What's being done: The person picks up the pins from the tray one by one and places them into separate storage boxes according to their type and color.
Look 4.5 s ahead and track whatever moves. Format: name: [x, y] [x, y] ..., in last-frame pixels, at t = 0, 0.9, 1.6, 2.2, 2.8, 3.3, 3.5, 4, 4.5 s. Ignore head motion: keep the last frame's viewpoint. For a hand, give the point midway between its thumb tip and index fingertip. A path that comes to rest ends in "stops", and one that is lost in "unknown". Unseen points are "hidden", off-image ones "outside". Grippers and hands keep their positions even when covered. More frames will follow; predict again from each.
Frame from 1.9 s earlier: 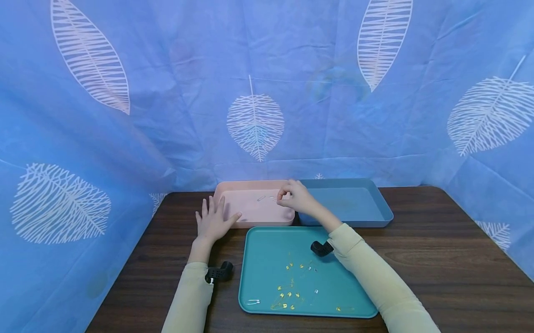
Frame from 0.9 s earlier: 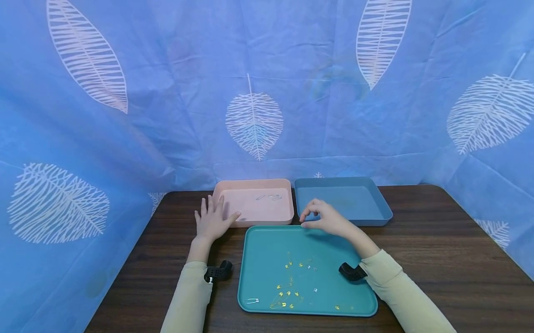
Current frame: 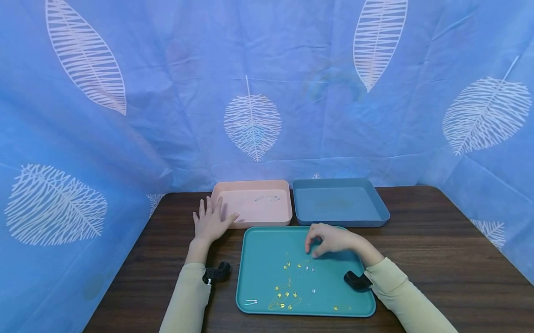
silver safety pin: [313, 268] [316, 263] [306, 247] [293, 231] [282, 213] [273, 206] [271, 204] [267, 202] [265, 203]
right hand: [317, 255] [323, 261] [315, 248] [302, 233] [289, 212] [281, 204] [279, 202] [275, 200] [273, 199]

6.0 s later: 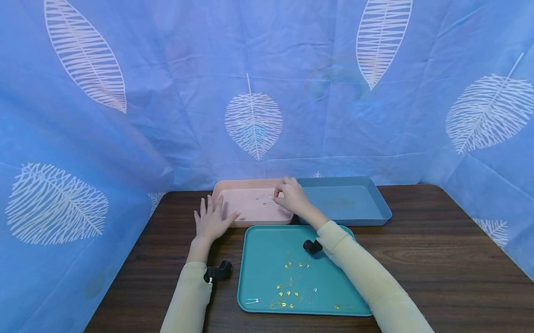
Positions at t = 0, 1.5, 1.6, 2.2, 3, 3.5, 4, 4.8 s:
silver safety pin: [308, 265] [308, 265] [308, 265] [308, 265] [308, 269] [309, 271] [309, 271] [294, 252]
right hand: [282, 199] [314, 234] [314, 239] [315, 262] [315, 271] [316, 272] [318, 270] [302, 250]

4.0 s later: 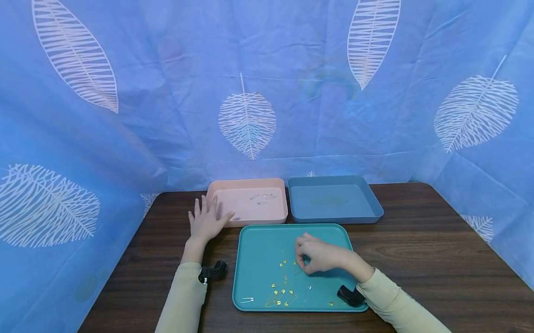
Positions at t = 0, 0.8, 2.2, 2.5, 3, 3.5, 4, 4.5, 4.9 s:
silver safety pin: [304, 269] [289, 250] [265, 208] [262, 203] [256, 201] [254, 201] stops
right hand: [312, 268] [296, 249] [272, 206] [269, 201] [264, 199] [262, 199] [261, 199] [262, 200] [266, 201]

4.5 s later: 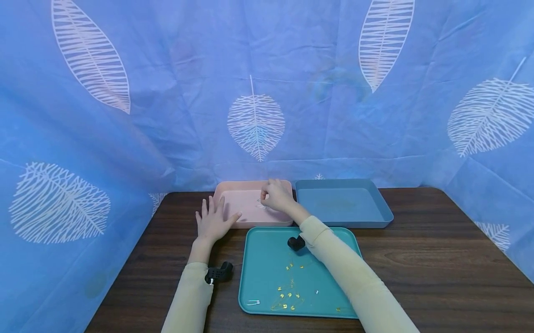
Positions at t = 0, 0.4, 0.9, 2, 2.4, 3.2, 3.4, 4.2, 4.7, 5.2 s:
silver safety pin: [254, 302] [254, 302] [254, 302] [254, 302] [254, 302] [254, 302] [254, 302] [256, 305] [256, 298] [256, 279]
right hand: [269, 202] [273, 203] [274, 212] [274, 241] [270, 259] [260, 297] [261, 306] [264, 306] [265, 298] [264, 278]

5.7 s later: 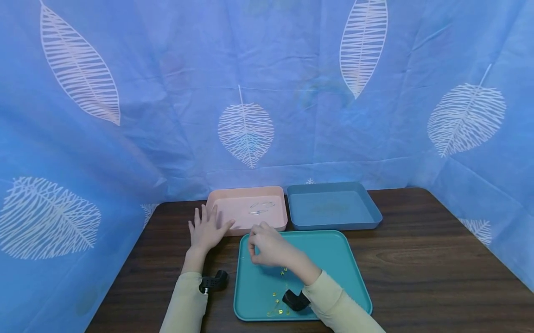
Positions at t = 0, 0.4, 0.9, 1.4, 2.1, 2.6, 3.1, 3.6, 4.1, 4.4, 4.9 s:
silver safety pin: [253, 263] [255, 247] [260, 225] [264, 211] [268, 208] [269, 209] [270, 212] stops
right hand: [261, 259] [262, 243] [268, 224] [272, 210] [275, 205] [276, 206] [277, 208] [279, 208] [286, 212] [294, 215] [304, 223]

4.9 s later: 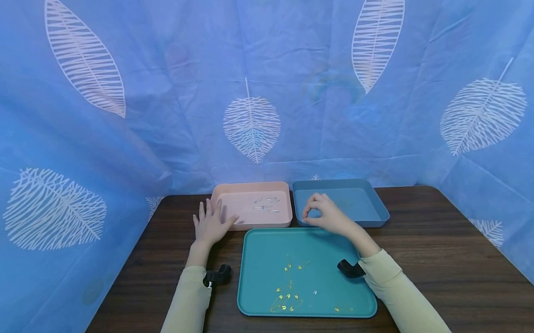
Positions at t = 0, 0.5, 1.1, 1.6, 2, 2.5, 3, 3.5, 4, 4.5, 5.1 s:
silver safety pin: [315, 294] [315, 294] [315, 294] [315, 294] [315, 294] [315, 294] [317, 299] [319, 299] [315, 286] [307, 272] [295, 253]
right hand: [310, 221] [312, 236] [318, 255] [322, 274] [320, 288] [322, 297] [325, 299] [325, 298] [322, 285] [314, 272] [302, 252]

